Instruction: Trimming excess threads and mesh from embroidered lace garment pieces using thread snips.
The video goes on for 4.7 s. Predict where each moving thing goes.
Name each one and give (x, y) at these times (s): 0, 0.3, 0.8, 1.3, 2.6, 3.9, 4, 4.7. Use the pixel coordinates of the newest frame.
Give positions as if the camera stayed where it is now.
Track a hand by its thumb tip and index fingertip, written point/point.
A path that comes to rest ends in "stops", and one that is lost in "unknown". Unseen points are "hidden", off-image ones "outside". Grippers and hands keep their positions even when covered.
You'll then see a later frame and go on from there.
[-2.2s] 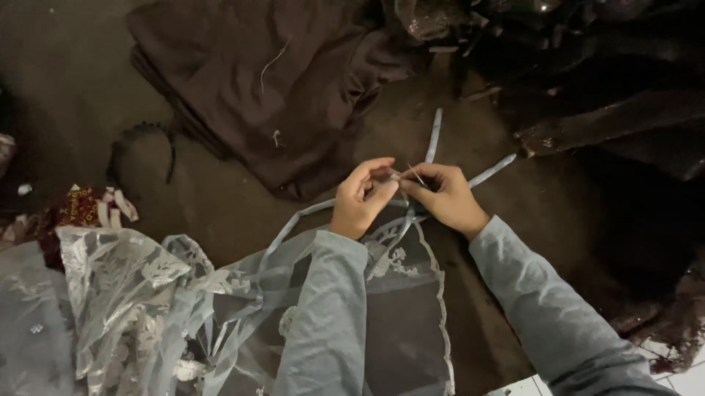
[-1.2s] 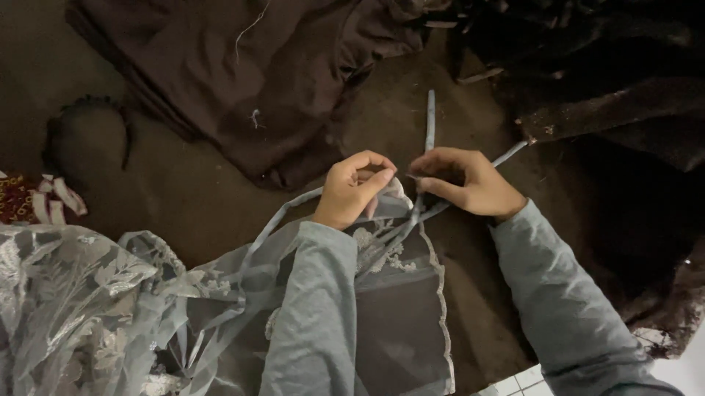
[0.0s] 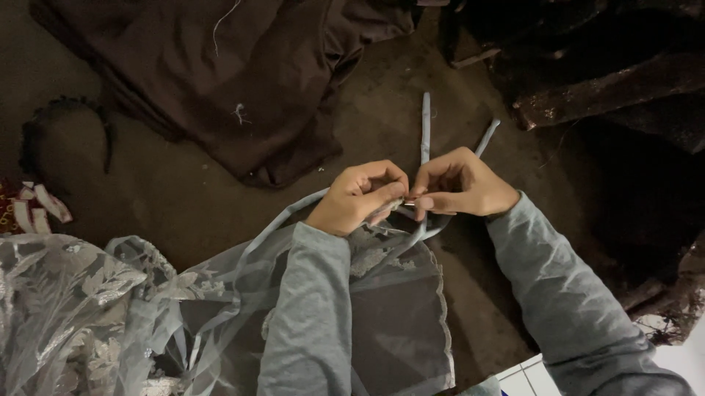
black thread snips: (425, 202) (426, 197) (418, 180) (418, 176) (426, 204) (440, 201) (440, 204) (437, 192)
left hand: (404, 186)/(409, 194) (399, 181)/(404, 186) (389, 167)/(398, 167) (272, 133)/(265, 135) (400, 182)/(412, 181) (397, 180)/(410, 181) (400, 183)/(414, 187) (395, 179)/(405, 184)
right hand: (413, 203)/(416, 207) (405, 198)/(412, 205) (390, 192)/(395, 186) (399, 194)/(408, 194) (422, 214)/(414, 217) (414, 216)/(408, 198) (411, 220)/(407, 204) (408, 221)/(404, 198)

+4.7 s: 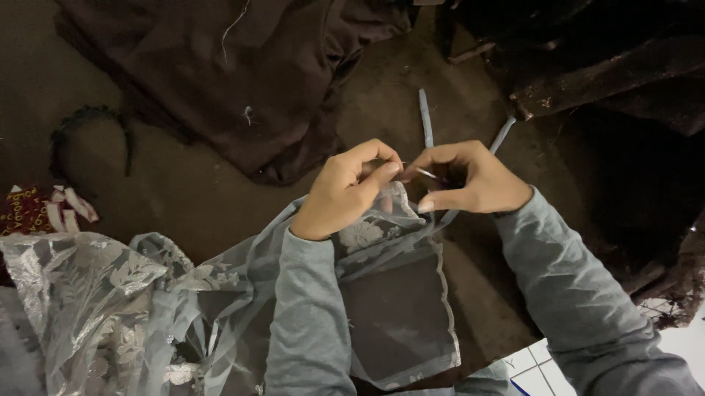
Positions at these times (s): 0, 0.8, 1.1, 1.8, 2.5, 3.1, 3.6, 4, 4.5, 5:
black thread snips: (436, 178) (426, 176) (430, 162) (417, 175) (441, 171) (425, 273) (425, 268) (432, 257) (424, 253) (417, 257)
sheer embroidered lace garment piece with ties: (233, 299) (229, 294) (229, 295) (233, 294) (234, 294) (223, 340) (227, 351) (225, 354) (225, 346) (218, 359)
left hand: (397, 167)/(407, 171) (386, 182)/(394, 169) (379, 173)/(385, 174) (378, 169)/(389, 172) (373, 164)/(377, 169) (372, 264)/(369, 259) (375, 261)/(374, 258) (368, 260)/(369, 260) (247, 394)/(253, 385) (306, 385)/(304, 380)
right hand: (410, 206)/(405, 185) (395, 190)/(397, 185) (407, 164)/(400, 133) (403, 176)/(393, 153) (412, 176)/(412, 167) (424, 272)/(404, 261) (423, 270)/(404, 259) (413, 254)/(408, 247) (393, 258)/(409, 273) (391, 264)/(399, 265)

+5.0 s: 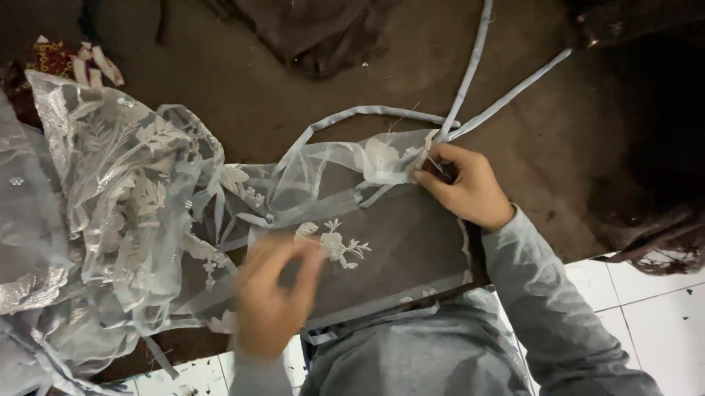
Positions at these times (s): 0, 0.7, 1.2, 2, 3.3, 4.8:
black thread snips: (442, 168) (448, 165) (445, 141) (553, 195) (481, 154) (492, 218)
sheer embroidered lace garment piece with ties: (237, 220) (253, 182) (239, 213) (257, 217) (263, 228) (249, 228)
left hand: (321, 253)/(319, 251) (282, 191)/(280, 189) unknown
right hand: (414, 173)/(422, 175) (423, 167)/(428, 165) (424, 153)/(427, 166) (523, 185)/(524, 179) (470, 160)/(471, 145) (469, 218)/(473, 210)

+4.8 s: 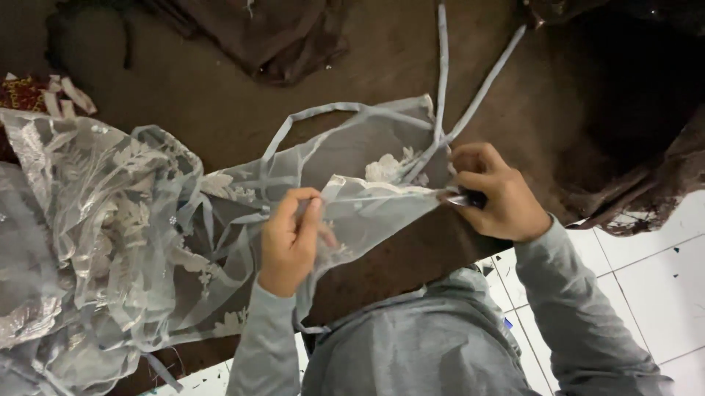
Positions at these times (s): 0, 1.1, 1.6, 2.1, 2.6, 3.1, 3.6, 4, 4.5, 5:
black thread snips: (467, 198) (461, 98) (395, 142) (386, 156) (385, 155) (419, 122) (500, 79) (492, 118) (482, 118) (483, 119)
sheer embroidered lace garment piece with ties: (233, 231) (225, 218) (218, 219) (217, 216) (216, 217) (217, 224) stops
left hand: (318, 205)/(325, 205) (367, 173)/(360, 156) (355, 157)/(358, 155) (351, 150)/(357, 150) (349, 148)/(358, 149) (281, 131)/(289, 139) (326, 161)/(298, 121) (376, 167)/(379, 141) (439, 274)/(449, 223) (339, 295)/(338, 263)
right hand: (446, 200)/(449, 193) (437, 92)/(441, 91) (383, 138)/(364, 112) (374, 167)/(370, 153) (371, 165)/(371, 156) (391, 118)/(384, 115) (516, 42)/(496, 59) (469, 114)/(486, 92) (465, 116)/(474, 101) (467, 113)/(475, 100)

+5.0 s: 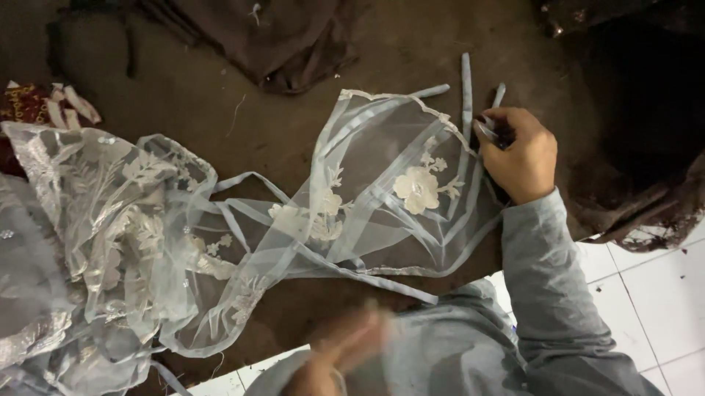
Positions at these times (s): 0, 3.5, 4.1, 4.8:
black thread snips: (495, 133) hidden (448, 174) (370, 225)
sheer embroidered lace garment piece with ties: (229, 242) (284, 224) (313, 205) (314, 176)
left hand: (352, 320)/(350, 286) (263, 321)/(263, 316) (228, 277)/(189, 247) (219, 275)/(223, 270)
right hand: (478, 127)/(487, 114) (516, 151)/(518, 82) (448, 184)/(434, 167) (367, 238)/(358, 215)

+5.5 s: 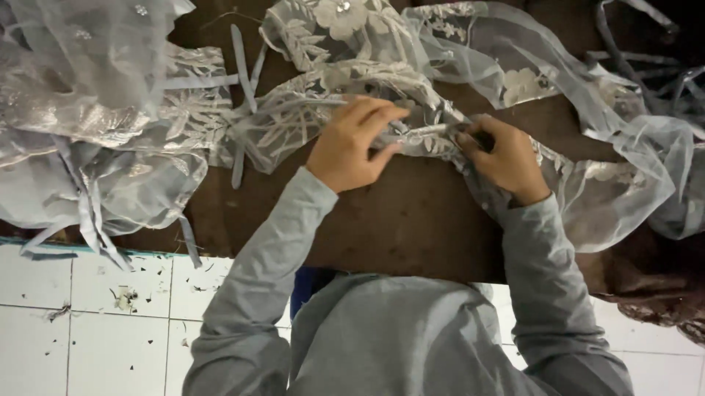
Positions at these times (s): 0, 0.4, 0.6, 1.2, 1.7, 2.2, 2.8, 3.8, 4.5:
black thread snips: (480, 139) (486, 143) (486, 141) (495, 142) (494, 138) (472, 151) (435, 152) (447, 138) (441, 151)
left hand: (398, 140)/(406, 113) (404, 133)/(406, 128) (339, 112)/(337, 103) (310, 224)/(300, 201) (410, 143)/(413, 136) (412, 130)/(414, 124) (409, 124)/(406, 127) (410, 145)/(419, 115) (412, 140)/(426, 108)
right hand: (461, 139)/(468, 132) (465, 141)/(468, 137) (466, 141)/(469, 137) (469, 138)/(472, 145) (471, 139)/(473, 135) (460, 139)/(459, 106) (419, 150)/(423, 135) (438, 136)/(437, 132) (424, 151)/(431, 141)

